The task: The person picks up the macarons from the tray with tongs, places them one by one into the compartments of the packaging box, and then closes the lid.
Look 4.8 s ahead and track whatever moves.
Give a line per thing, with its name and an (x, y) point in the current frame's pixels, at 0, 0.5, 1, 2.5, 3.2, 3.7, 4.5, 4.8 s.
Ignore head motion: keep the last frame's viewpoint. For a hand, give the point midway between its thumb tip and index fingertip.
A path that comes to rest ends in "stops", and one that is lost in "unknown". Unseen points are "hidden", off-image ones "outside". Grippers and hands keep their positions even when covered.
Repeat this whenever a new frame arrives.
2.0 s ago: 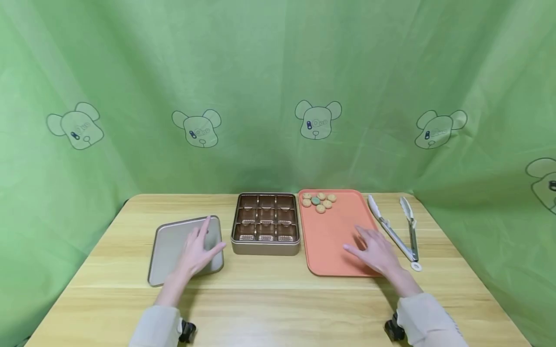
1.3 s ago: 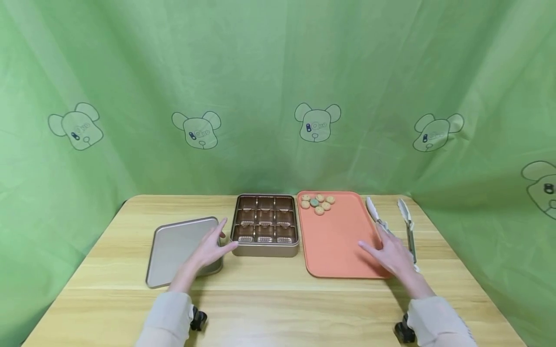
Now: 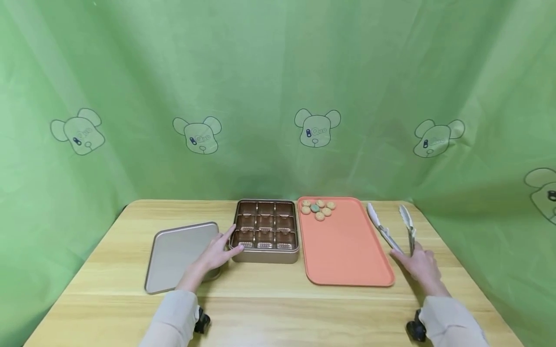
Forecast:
metal tongs with white tips: (400, 237) (400, 237) (402, 236) (365, 238) (355, 235) (351, 234) (350, 235) (337, 240)
yellow macaron: (320, 216) (320, 216) (320, 216) (320, 216) (320, 216) (318, 216) (309, 215) (289, 225)
right hand: (415, 245) (415, 246) (418, 245) (387, 242) (377, 239) (372, 237) (374, 240) (363, 244)

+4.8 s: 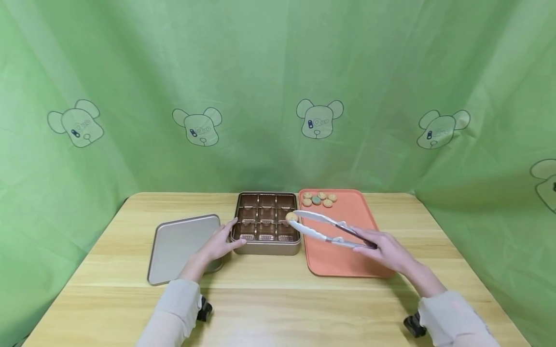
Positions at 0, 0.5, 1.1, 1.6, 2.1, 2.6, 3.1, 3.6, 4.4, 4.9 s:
metal tongs with white tips: (339, 233) (335, 238) (336, 240) (341, 237) (360, 226) (363, 227) (360, 225) stops
yellow macaron: (291, 218) (288, 226) (289, 231) (287, 237) stops
right hand: (365, 237) (362, 241) (363, 244) (368, 241) (384, 232) (384, 233) (379, 229) stops

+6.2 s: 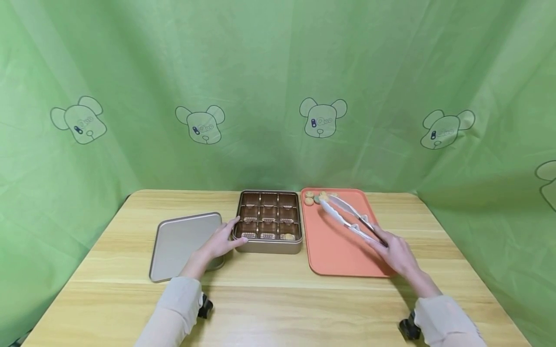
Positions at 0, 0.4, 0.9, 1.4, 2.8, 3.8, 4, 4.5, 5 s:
metal tongs with white tips: (358, 223) (355, 225) (348, 229) (342, 231) (317, 239) (326, 237) (331, 235) (345, 231) (353, 231)
yellow macaron: (323, 198) (317, 201) (307, 207) (298, 211) (272, 227) (268, 236) stops
right hand: (381, 230) (378, 232) (372, 236) (365, 235) (343, 242) (351, 240) (356, 239) (370, 236) (377, 236)

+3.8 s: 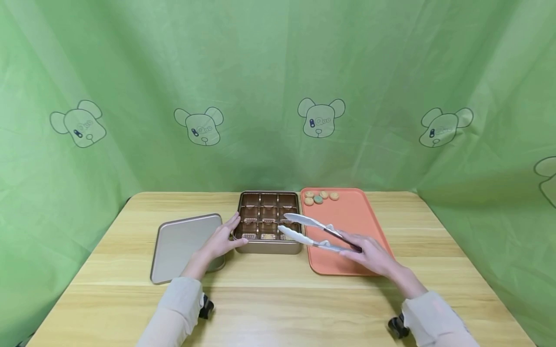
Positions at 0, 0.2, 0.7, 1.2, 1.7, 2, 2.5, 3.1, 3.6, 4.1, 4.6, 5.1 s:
metal tongs with white tips: (326, 236) (331, 235) (345, 230) (353, 230) (358, 233) (357, 230) (362, 224) (362, 219) (360, 215) (360, 213) (362, 214) (358, 215)
right hand: (351, 239) (356, 238) (370, 236) (377, 235) (382, 238) (381, 235) (383, 228) (382, 223) stops

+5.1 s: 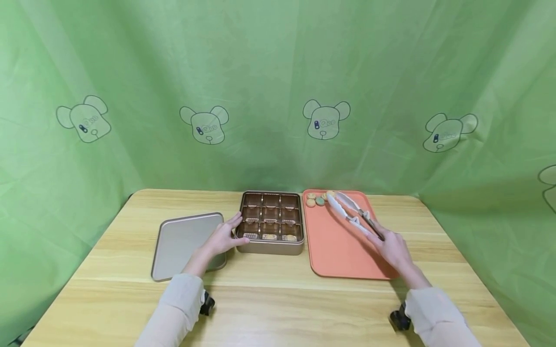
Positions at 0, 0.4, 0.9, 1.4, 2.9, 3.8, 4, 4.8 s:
metal tongs with white tips: (360, 218) (356, 218) (345, 223) (328, 227) (294, 232) (302, 230) (311, 227) (341, 219)
yellow macaron: (330, 194) (323, 193) (305, 200) (285, 210) (252, 224) (252, 236) stops
right hand: (382, 224) (379, 225) (369, 229) (353, 233) (321, 235) (328, 233) (335, 231) (364, 224)

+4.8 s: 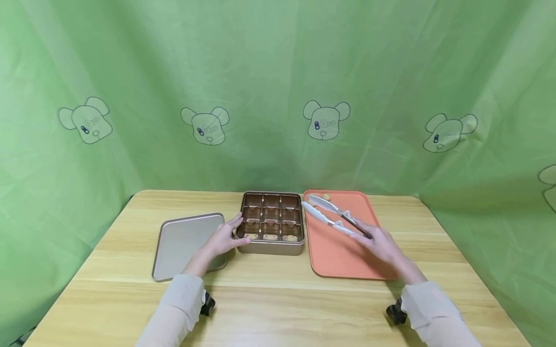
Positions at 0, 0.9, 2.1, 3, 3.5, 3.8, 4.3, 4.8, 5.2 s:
yellow macaron: (312, 202) (312, 202) (312, 202) (316, 206) (311, 200) (308, 200) (299, 206) (297, 209) (290, 220)

